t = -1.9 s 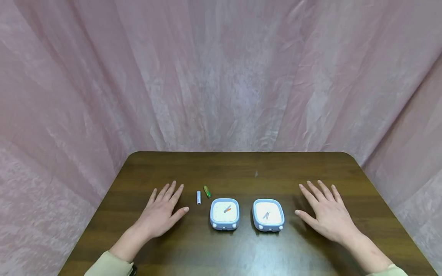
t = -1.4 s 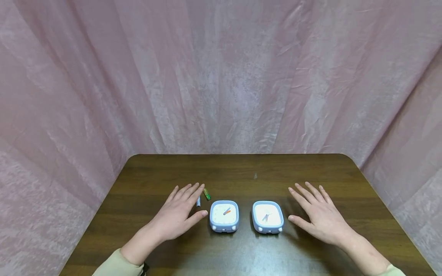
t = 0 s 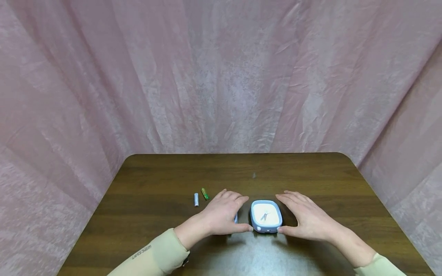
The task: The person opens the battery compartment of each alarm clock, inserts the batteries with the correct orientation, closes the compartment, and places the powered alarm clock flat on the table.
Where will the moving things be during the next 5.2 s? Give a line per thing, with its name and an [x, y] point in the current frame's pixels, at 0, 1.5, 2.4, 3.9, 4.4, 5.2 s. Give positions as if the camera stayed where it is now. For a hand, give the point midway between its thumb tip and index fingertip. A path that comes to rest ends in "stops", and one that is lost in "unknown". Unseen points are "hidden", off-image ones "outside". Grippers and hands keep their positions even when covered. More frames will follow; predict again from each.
light blue alarm clock: [266, 216] [266, 216] [267, 214] [266, 208] [264, 206] [262, 206]
left hand: [248, 211] [258, 212] [258, 212] [256, 207] [256, 204] [256, 203]
right hand: [275, 211] [268, 212] [266, 213] [266, 208] stops

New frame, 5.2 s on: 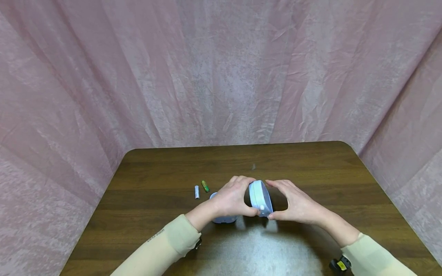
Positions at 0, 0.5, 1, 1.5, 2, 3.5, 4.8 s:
light blue battery cover: hidden hidden hidden hidden [262, 199] [264, 202] [268, 207]

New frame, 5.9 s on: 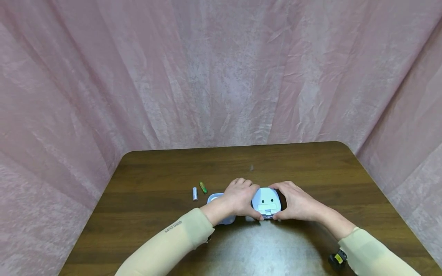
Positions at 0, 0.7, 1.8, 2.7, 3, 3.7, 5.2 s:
right hand: [268, 201] [267, 201] [267, 199] [267, 208] [266, 211] [267, 209] [266, 207]

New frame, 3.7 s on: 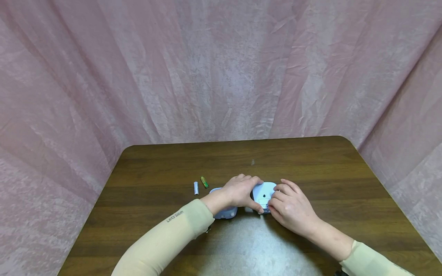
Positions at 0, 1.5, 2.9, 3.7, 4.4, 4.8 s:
light blue battery cover: [264, 202] [265, 201] [266, 197] [282, 185] [297, 182] [294, 184]
right hand: [268, 204] [268, 202] [270, 199] [285, 185] [300, 180] [297, 182]

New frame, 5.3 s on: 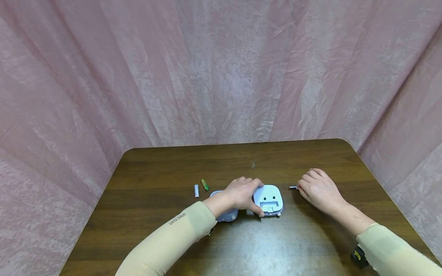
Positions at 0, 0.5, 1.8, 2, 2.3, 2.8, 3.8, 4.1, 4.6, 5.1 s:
right hand: [297, 186] [297, 188] [284, 188] [280, 194] [276, 196] [271, 197] stops

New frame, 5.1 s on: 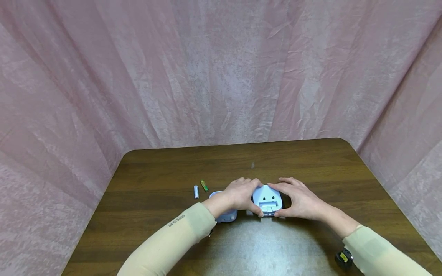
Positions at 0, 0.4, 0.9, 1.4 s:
left hand: [260, 199] [260, 199] [261, 198] [252, 178]

